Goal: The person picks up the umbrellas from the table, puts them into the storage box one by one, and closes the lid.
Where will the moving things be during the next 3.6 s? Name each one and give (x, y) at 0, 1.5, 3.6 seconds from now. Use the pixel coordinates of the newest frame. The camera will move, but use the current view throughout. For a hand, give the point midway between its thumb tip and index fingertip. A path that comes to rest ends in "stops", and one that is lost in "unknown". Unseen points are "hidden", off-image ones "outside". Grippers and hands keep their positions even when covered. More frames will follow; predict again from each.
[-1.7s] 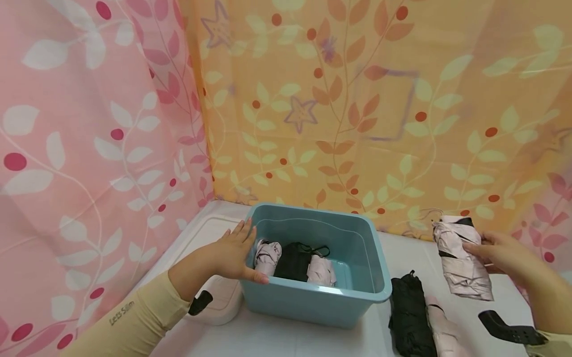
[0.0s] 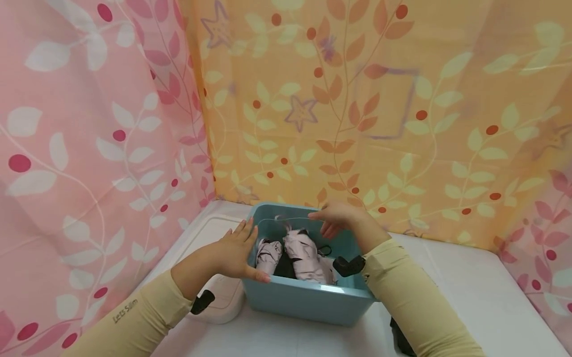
right hand: (312, 219) (370, 207) unknown

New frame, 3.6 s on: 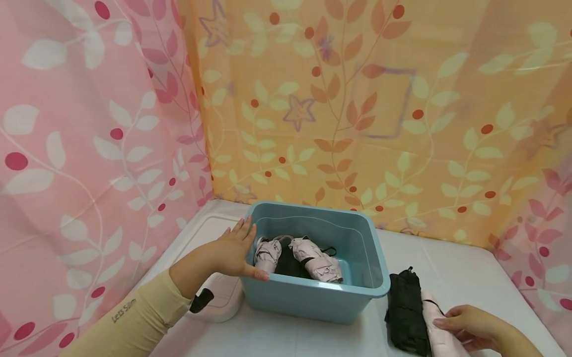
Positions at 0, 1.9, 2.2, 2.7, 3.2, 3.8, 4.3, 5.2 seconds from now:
pale pink folded umbrella with pink handle: hidden hidden (441, 251) (381, 223) (328, 217) (290, 225) (265, 250) (265, 250)

